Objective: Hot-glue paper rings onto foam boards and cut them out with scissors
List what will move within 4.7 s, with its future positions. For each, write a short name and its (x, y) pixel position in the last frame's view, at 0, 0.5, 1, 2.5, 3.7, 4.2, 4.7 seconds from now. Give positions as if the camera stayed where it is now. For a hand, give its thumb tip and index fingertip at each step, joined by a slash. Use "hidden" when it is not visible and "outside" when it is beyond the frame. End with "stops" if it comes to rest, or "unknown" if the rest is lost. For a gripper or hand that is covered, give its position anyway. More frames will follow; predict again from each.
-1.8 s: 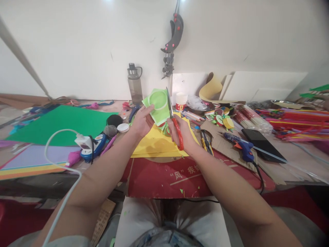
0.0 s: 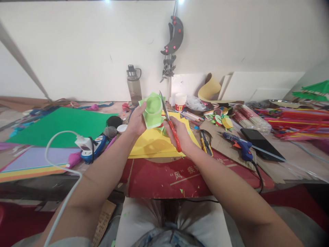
left hand: (147, 98)/(153, 100) (144, 97)/(149, 97) (149, 101)/(151, 101) (133, 94)/(148, 97) (151, 105)/(154, 105) (151, 106)/(156, 106) (150, 103)/(154, 103)

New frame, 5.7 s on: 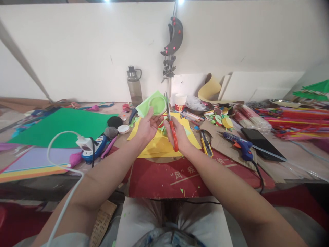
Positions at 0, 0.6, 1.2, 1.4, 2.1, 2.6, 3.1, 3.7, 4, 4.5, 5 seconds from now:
left hand: (153, 104)/(156, 106) (150, 101)/(154, 102) (148, 101)/(151, 102) (152, 102)/(154, 104) (149, 101)/(152, 103) (145, 98)/(150, 100) (148, 99)/(151, 102) (156, 102)/(154, 106) (154, 101)/(153, 106) (147, 98)/(150, 102) (142, 96)/(147, 97)

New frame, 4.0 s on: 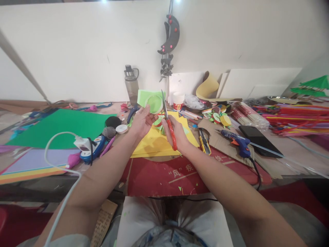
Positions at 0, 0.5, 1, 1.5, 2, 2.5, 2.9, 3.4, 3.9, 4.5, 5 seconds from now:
light green foam piece with paper ring: (152, 102) (150, 101) (148, 102) (149, 102) (151, 103) (149, 103) (148, 103) (150, 104) (150, 105) (148, 105) (146, 106)
left hand: (151, 100)/(150, 105) (144, 97)/(147, 101) (139, 96)/(144, 96) (142, 97)/(145, 101) (147, 99)/(147, 102) (143, 98)/(146, 99) (141, 97)/(144, 98) (144, 99)/(146, 100) (144, 99)/(146, 100) (142, 98)/(146, 99) (139, 95)/(145, 98)
right hand: (158, 117)/(165, 125) (156, 119)/(165, 127) (158, 121)/(164, 128) (155, 120)/(164, 127) (157, 119)/(163, 125) (157, 120)/(164, 127) (155, 121)/(165, 128) stops

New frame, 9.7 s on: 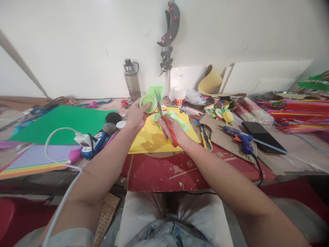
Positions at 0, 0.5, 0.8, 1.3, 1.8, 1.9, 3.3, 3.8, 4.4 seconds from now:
left hand: (154, 102)/(148, 99) (157, 102)/(150, 99) (155, 101)/(148, 98) (157, 103)/(151, 99) (154, 104)/(150, 99) (154, 104)/(150, 99) (149, 107)/(146, 102) (154, 97)/(150, 100) (157, 102)/(152, 102)

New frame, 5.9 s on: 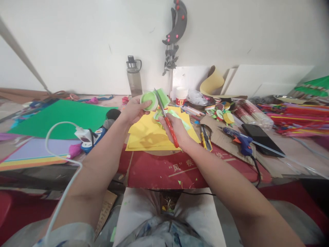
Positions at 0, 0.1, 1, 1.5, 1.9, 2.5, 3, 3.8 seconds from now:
light green foam piece with paper ring: (150, 101) (149, 101) (147, 101) (145, 100) (147, 102) (146, 102) (143, 101) (141, 101)
left hand: (156, 102)/(152, 101) (155, 103)/(152, 102) (153, 101)/(149, 100) (150, 99)/(147, 97) (153, 100)/(149, 97) (152, 101)/(148, 99) (149, 99)/(145, 96) (147, 100)/(146, 96)

